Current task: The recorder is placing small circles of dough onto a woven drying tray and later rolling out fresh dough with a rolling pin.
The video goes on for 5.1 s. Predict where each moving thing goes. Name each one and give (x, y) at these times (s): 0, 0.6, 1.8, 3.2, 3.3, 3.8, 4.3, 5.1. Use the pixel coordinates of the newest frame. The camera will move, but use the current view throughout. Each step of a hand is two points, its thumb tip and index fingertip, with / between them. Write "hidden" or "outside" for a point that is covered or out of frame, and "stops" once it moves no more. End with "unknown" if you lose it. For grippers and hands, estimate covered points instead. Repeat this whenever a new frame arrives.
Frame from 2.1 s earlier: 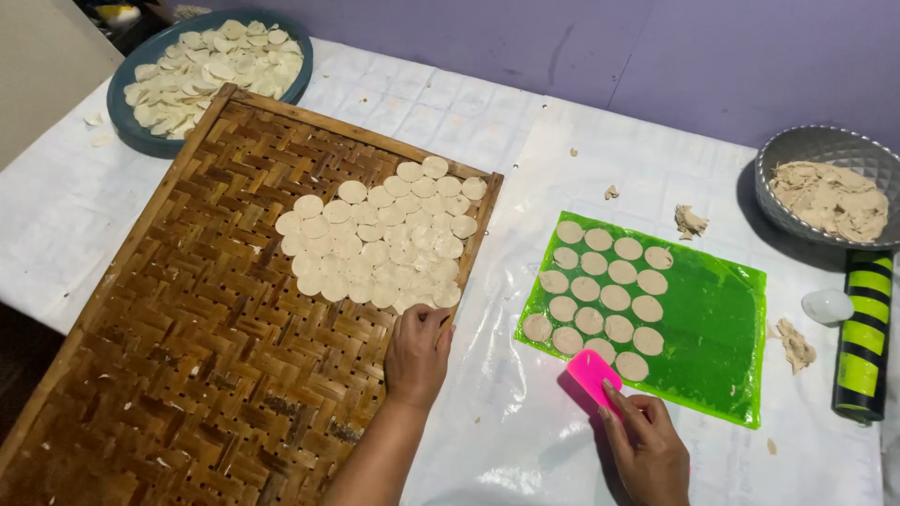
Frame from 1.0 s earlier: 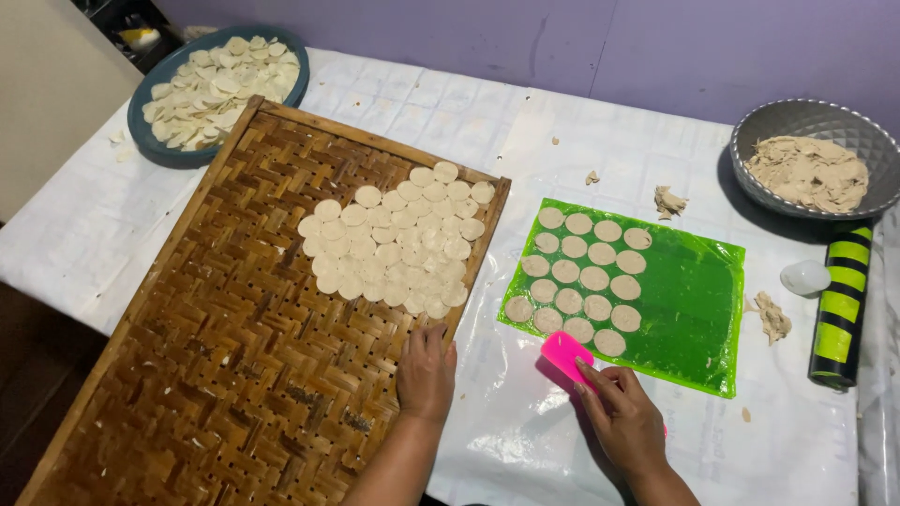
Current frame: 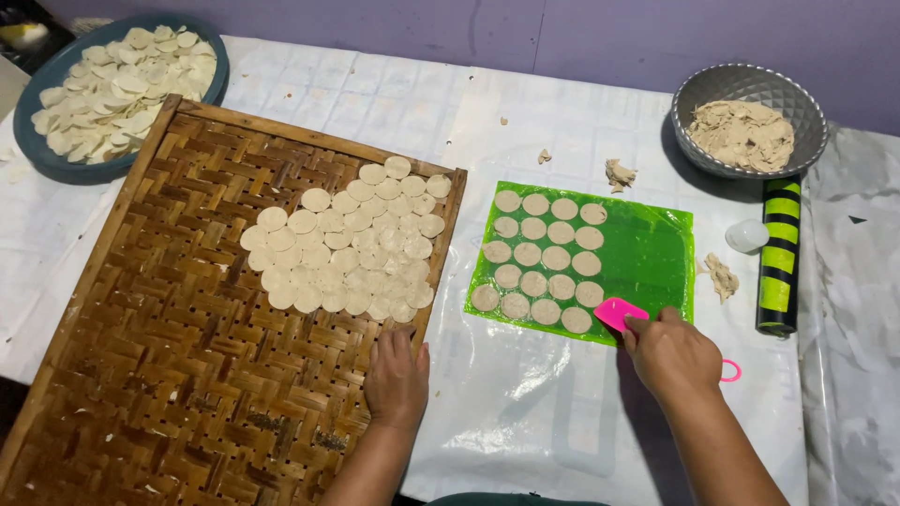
pink plastic spatula: (624, 318) (617, 304) (510, 366) (615, 350) (610, 349) (606, 335) (504, 374) (515, 365)
small dough circle: (589, 294) (591, 286) (282, 307) (259, 304) stops
small dough circle: (577, 319) (577, 319) (577, 319) (577, 319) (577, 319) (584, 318) (477, 364) (268, 282)
left hand: (424, 347)/(408, 333) (424, 340)/(411, 328) (275, 314)/(272, 314) (430, 346)/(411, 315) (429, 346)/(410, 314) (429, 346)/(409, 316) (465, 350)/(478, 355) (243, 299)/(251, 279)
right hand: (627, 337)/(631, 327) (618, 329)/(621, 312) (526, 392)/(519, 367) (618, 369)/(622, 357) (615, 369)/(618, 358) (608, 360)/(612, 341) (524, 405)/(509, 376) (530, 391)/(526, 367)

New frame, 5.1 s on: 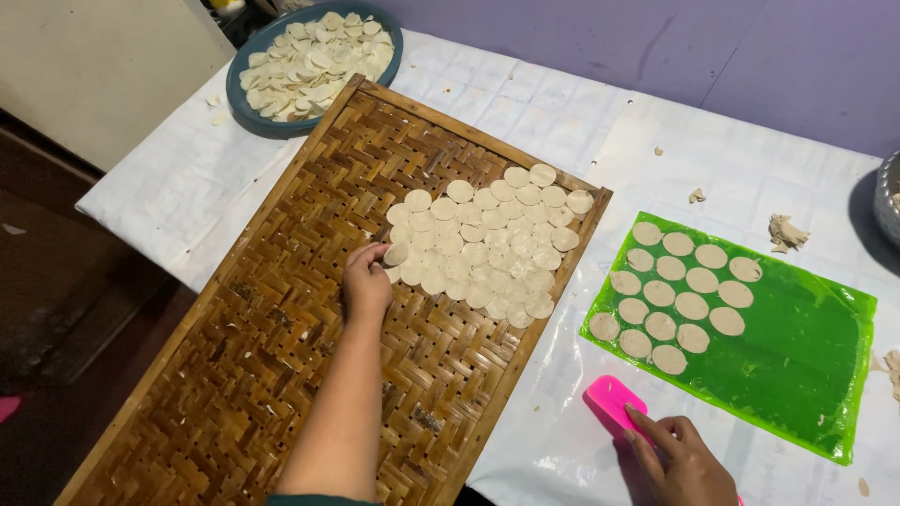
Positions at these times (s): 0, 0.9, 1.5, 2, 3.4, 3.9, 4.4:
pink plastic spatula: (619, 405) (685, 395) (731, 377) (715, 362) (598, 393) (597, 393) (739, 370)
small dough circle: (692, 337) (692, 337) (692, 337) (693, 336) (376, 276) (369, 263) (370, 266)
left hand: (375, 264)/(385, 248) (389, 271)/(380, 241) (536, 355)/(541, 335) (535, 358)/(539, 337) (369, 271)/(367, 269) (359, 258)/(357, 254) (489, 324)/(485, 304)
right hand: (631, 437)/(631, 411) (691, 427)/(695, 404) (724, 395)/(733, 387) (709, 382)/(715, 369) (606, 425)/(607, 399) (603, 424)/(604, 397) (733, 397)/(745, 382)

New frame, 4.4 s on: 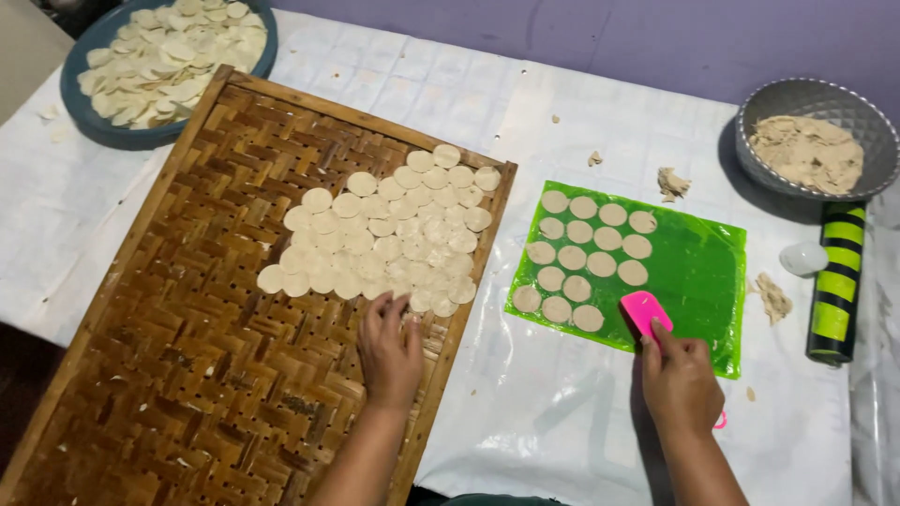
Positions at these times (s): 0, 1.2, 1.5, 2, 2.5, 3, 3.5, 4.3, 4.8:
pink plastic spatula: (648, 316) (590, 323) (529, 366) (525, 362) (526, 369) (526, 368) (627, 306) (659, 267) (571, 316)
small dough circle: (633, 273) (564, 306) (496, 354) (397, 309) (275, 266) (266, 256) stops
small dough circle: (637, 246) (637, 246) (637, 246) (637, 246) (637, 246) (637, 246) (637, 246) (639, 248) (544, 296)
left hand: (414, 319)/(406, 299) (472, 334)/(473, 316) (481, 339)/(493, 339) (391, 306)/(394, 298) (267, 257)/(269, 251) (256, 249)/(255, 245) (424, 312)/(402, 285) (469, 341)/(458, 302) (477, 325)/(484, 311)
right hand: (646, 342)/(654, 326) (600, 356)/(598, 328) (548, 396)/(534, 366) (545, 393)/(536, 364) (538, 396)/(534, 371) (540, 397)/(535, 370) (627, 334)/(634, 316) (655, 281)/(660, 271) (578, 347)/(576, 318)

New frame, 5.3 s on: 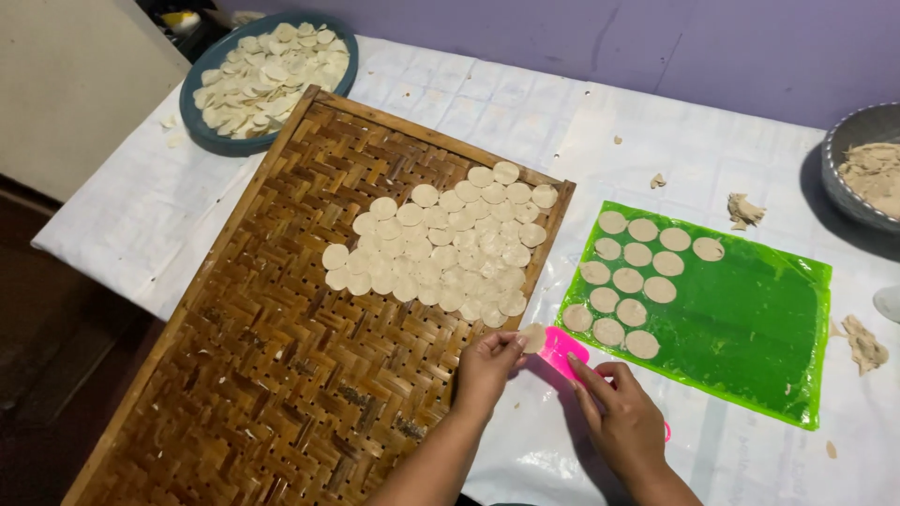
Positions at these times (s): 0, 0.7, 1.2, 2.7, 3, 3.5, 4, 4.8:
pink plastic spatula: (565, 354) (578, 372) (575, 372) (683, 302) (614, 329) (548, 368) (563, 382) (559, 379)
small dough circle: (532, 339) (348, 244) stops
small dough circle: (660, 290) (660, 290) (660, 290) (661, 285) (586, 310) (519, 355) (333, 268) (323, 238)
left hand: (520, 341)/(522, 339) (343, 247)/(337, 241) (336, 240)/(332, 230) (536, 358)/(521, 319) (522, 342)/(525, 323) (518, 348)/(523, 345) (334, 267)/(336, 261) (317, 236)/(315, 227)
right hand: (577, 390)/(571, 359) (586, 402)/(585, 374) (584, 402)/(583, 374) (681, 326)/(687, 311) (624, 361)/(619, 334) (563, 402)/(554, 371) (576, 412)/(572, 384) (573, 412)/(569, 383)

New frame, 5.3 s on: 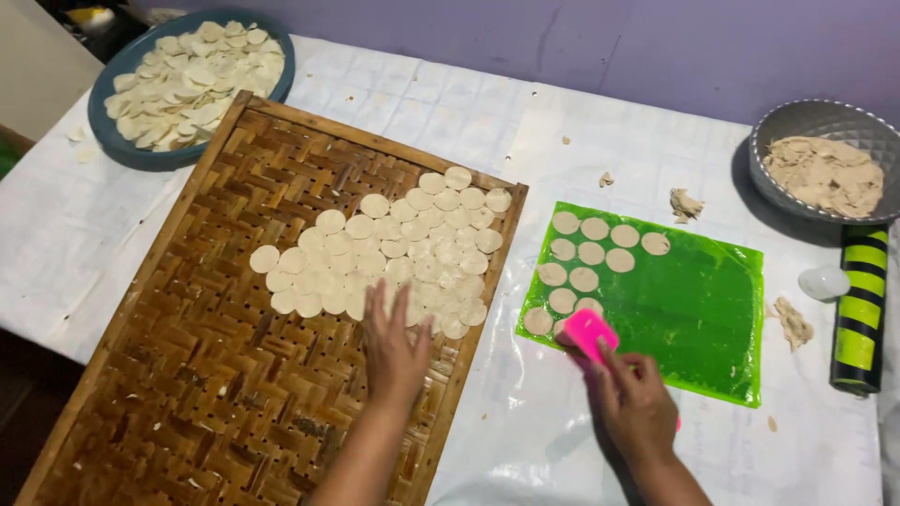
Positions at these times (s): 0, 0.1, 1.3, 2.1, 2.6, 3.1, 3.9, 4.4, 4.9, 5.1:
pink plastic spatula: (592, 337) (645, 309) (667, 253) (515, 358) (526, 375) (525, 375) (658, 291) (650, 279) (573, 315) (535, 354)
small dough circle: (655, 243) (655, 243) (653, 232) (475, 317) (276, 306) (266, 296) (261, 302) stops
small dough circle: (620, 260) (620, 260) (620, 260) (620, 260) (620, 260) (620, 260) (620, 260) (620, 260) (542, 303) (502, 346)
left hand: (430, 318)/(407, 282) (472, 342)/(448, 303) (485, 358)/(471, 317) (465, 329)/(469, 322) (279, 301)/(274, 298) (260, 295)/(258, 292) (461, 341)/(442, 309) (495, 365)/(486, 326) (482, 330)/(495, 321) (488, 339)/(502, 337)
right hand: (599, 370)/(602, 348) (646, 337)/(651, 319) (664, 282)/(670, 265) (532, 388)/(522, 358) (540, 402)/(537, 375) (538, 401)/(534, 375) (661, 305)/(665, 295) (650, 295)/(653, 287) (589, 339)/(586, 314) (552, 383)/(540, 353)

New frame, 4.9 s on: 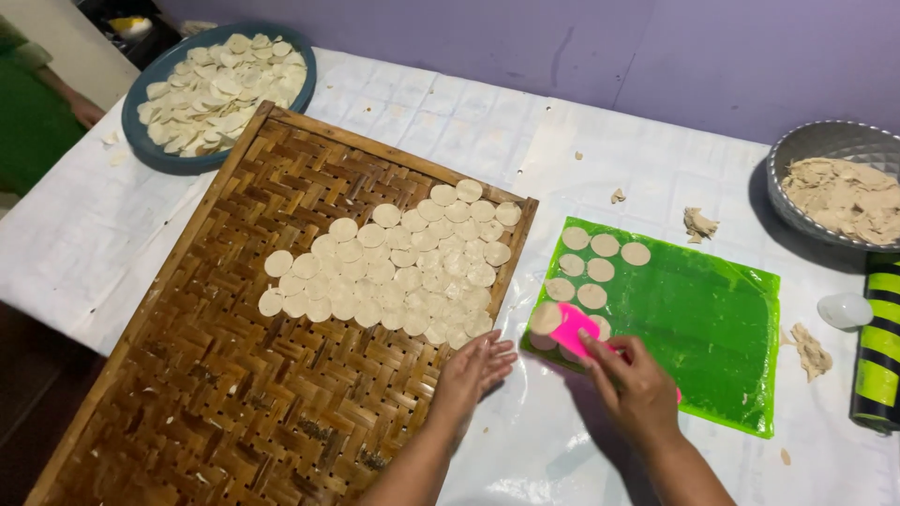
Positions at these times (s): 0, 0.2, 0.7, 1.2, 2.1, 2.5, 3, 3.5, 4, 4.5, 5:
pink plastic spatula: (577, 332) (536, 369) (534, 379) (536, 389) (585, 348) (663, 287) (663, 271) (549, 336) (524, 362) (524, 389) (525, 391)
small dough circle: (546, 318) (504, 359) (387, 318) (279, 285) (270, 280) stops
small dough circle: (636, 253) (636, 253) (636, 253) (636, 253) (636, 253) (636, 253) (636, 254) (516, 326) (471, 338) (354, 223) (357, 208)
left hand: (484, 341)/(499, 333) (491, 351)/(506, 350) (381, 321)/(384, 316) (267, 285)/(266, 280) (339, 303)/(306, 281) (491, 376)/(465, 327) (486, 375)/(467, 326) (472, 337)/(481, 326) (464, 337)/(467, 332) (347, 222)/(349, 214) (361, 207)/(361, 205)
right hand: (592, 357)/(590, 331) (552, 399)/(541, 369) (548, 409)/(543, 380) (549, 418)/(545, 392) (592, 385)/(590, 357) (665, 297)/(669, 290) (661, 287)/(664, 279) (563, 361)/(561, 333) (538, 396)/(532, 365) (539, 418)/(532, 388) (539, 419)/(532, 390)

